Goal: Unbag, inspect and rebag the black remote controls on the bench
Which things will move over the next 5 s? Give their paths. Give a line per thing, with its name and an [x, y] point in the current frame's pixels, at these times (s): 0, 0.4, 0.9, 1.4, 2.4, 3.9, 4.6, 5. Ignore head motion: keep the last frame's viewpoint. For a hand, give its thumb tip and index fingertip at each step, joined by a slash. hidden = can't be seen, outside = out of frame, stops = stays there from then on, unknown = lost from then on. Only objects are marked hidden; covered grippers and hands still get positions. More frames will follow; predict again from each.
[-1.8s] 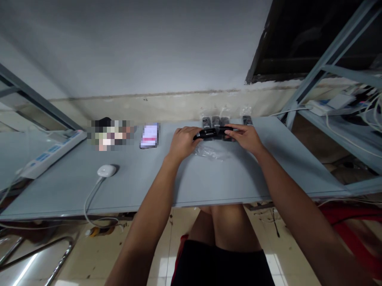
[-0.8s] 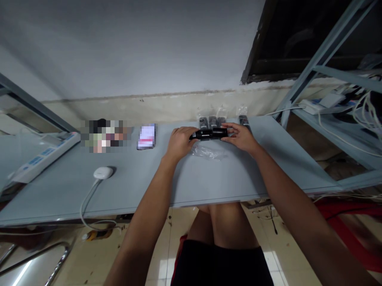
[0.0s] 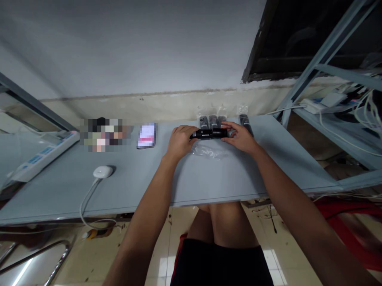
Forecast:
black remote control: [209, 133] [210, 134] [210, 133] [210, 133] [212, 137] [215, 136] [229, 122] [233, 125]
clear plastic bag: [208, 153] [208, 153] [208, 153] [208, 153] [208, 153] [208, 153] [208, 156] [204, 146]
left hand: [195, 138]/[200, 130] [195, 139]/[201, 131] [195, 138]/[201, 131] [195, 139]/[200, 131] [205, 142]/[210, 133] [211, 142]/[214, 133] [215, 167]/[219, 145] [204, 152]/[208, 142]
right hand: [221, 139]/[220, 123] [222, 139]/[220, 123] [221, 139]/[220, 123] [220, 139]/[220, 123] [217, 135]/[215, 132] [218, 130]/[215, 133] [226, 130]/[227, 116] [227, 128]/[247, 106]

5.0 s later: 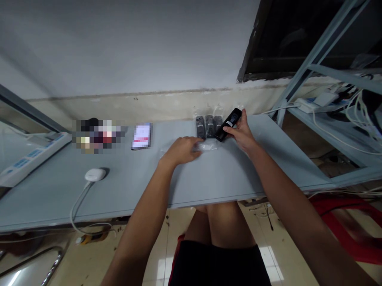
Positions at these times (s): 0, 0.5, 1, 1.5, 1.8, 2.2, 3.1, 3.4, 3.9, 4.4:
black remote control: [229, 125] [224, 128] [213, 128] [215, 128] [215, 130] [208, 139] [202, 175] stops
clear plastic bag: [199, 147] [189, 152] [182, 153] [188, 157] [191, 162] [197, 170] [203, 170] [203, 167] stops
left hand: [200, 153]/[204, 142] [207, 150]/[206, 141] [206, 143]/[202, 132] [207, 140]/[208, 135] [207, 139]/[210, 136] [203, 139]/[203, 143] [208, 139]/[205, 146] [209, 138]/[206, 144] [207, 136]/[204, 142] [205, 138]/[203, 138]
right hand: [223, 129]/[242, 106] [217, 133]/[236, 108] [209, 133]/[229, 112] [212, 131]/[230, 112] [212, 133]/[225, 113] [211, 138]/[214, 118] [207, 144]/[208, 150] [207, 144]/[208, 150] [208, 141]/[215, 141] [212, 132]/[216, 133]

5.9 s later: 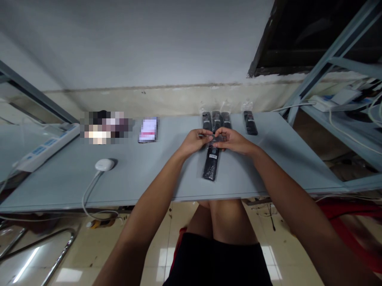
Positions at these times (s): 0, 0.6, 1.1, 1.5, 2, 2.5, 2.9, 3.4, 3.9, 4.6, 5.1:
black remote control: [212, 160] hidden [239, 124] [244, 122] [242, 119] stops
clear plastic bag: [213, 157] [224, 145] [240, 124] [243, 122] [241, 116] stops
black remote control: [226, 121] [226, 121] [226, 121] [226, 121] [226, 122] [216, 111] [202, 107] [206, 115] [217, 123] [212, 136] [220, 136]
clear plastic bag: [226, 118] [226, 118] [226, 118] [226, 118] [225, 121] [220, 117] [209, 115] [207, 120] [208, 124] [203, 140] [191, 141]
left hand: [213, 139]/[213, 135] [208, 131]/[207, 131] [208, 133]/[209, 135] [207, 136]/[209, 134] [207, 137]/[211, 135] [215, 135]/[210, 130] [199, 118]/[194, 114] [189, 112]/[191, 111] [185, 112]/[181, 110] [176, 112]/[170, 109] [211, 148]/[218, 135]
right hand: [213, 147]/[216, 138] [219, 134]/[219, 126] [239, 117]/[240, 114] [237, 117]/[238, 118] [220, 124]/[224, 119] [225, 115]/[228, 118] [227, 119]/[228, 120] [225, 123]/[220, 123] [224, 127]/[218, 127] [221, 144]/[212, 132] [224, 142]/[216, 132]

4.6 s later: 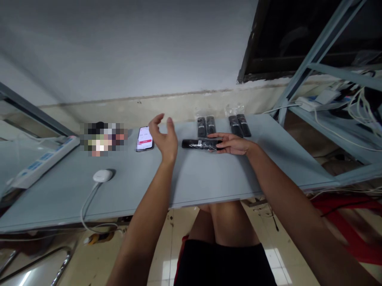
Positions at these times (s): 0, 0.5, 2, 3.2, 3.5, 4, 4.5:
black remote control: [202, 145] [210, 144] [214, 125] [205, 136] [203, 134] stops
clear plastic bag: [198, 145] [187, 147] [190, 151] [196, 149] stops
left hand: [171, 121]/[165, 117] [207, 152]/[213, 139] [213, 154]/[213, 143] [199, 142]/[203, 130] [193, 139]/[196, 129] [189, 138]/[192, 128] [189, 139]/[192, 129]
right hand: [217, 148]/[208, 137] [220, 146]/[211, 137] [215, 135]/[217, 130] [213, 136]/[215, 131] [215, 136]/[218, 134] [218, 136]/[219, 128] [218, 137]/[219, 124]

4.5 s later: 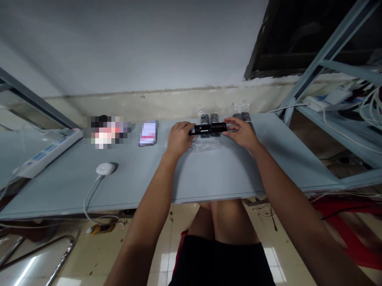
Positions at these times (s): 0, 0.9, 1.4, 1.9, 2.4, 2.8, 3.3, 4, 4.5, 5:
black remote control: [208, 129] [208, 129] [208, 129] [209, 128] [211, 133] [213, 134] [218, 137] [229, 123] [227, 125] [222, 123]
clear plastic bag: [198, 145] [198, 145] [198, 145] [198, 145] [198, 145] [198, 145] [198, 145] [192, 148] [191, 151] [193, 148]
left hand: [192, 135]/[196, 125] [192, 135]/[196, 126] [191, 136]/[196, 126] [192, 136]/[196, 126] [199, 137]/[205, 127] [205, 139]/[210, 129] [210, 141]/[216, 132] [210, 151]/[212, 139] [211, 149]/[211, 139] [211, 140]/[208, 132]
right hand: [222, 134]/[223, 121] [221, 135]/[222, 121] [221, 135]/[222, 122] [220, 134]/[221, 121] [219, 127]/[217, 130] [216, 130]/[219, 133] [216, 136]/[216, 136] [224, 127]/[233, 110] [222, 129]/[235, 105] [214, 128]/[230, 105]

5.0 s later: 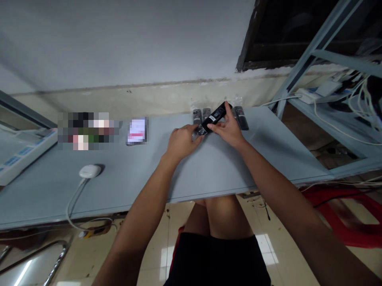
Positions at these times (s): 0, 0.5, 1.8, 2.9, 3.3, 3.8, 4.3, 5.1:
black remote control: [214, 118] [212, 125] [202, 172] [200, 169] [200, 169] [199, 168] [199, 169] [202, 156]
clear plastic bag: [185, 145] [190, 158] [202, 167] [201, 163] [201, 163] [200, 163] [200, 163] [202, 150]
right hand: [206, 124]/[222, 99] [208, 126]/[217, 105] [205, 140]/[209, 147] [206, 136]/[207, 135] [208, 131]/[207, 133] [209, 142]/[205, 134] [207, 132]/[210, 136] [206, 133]/[206, 133]

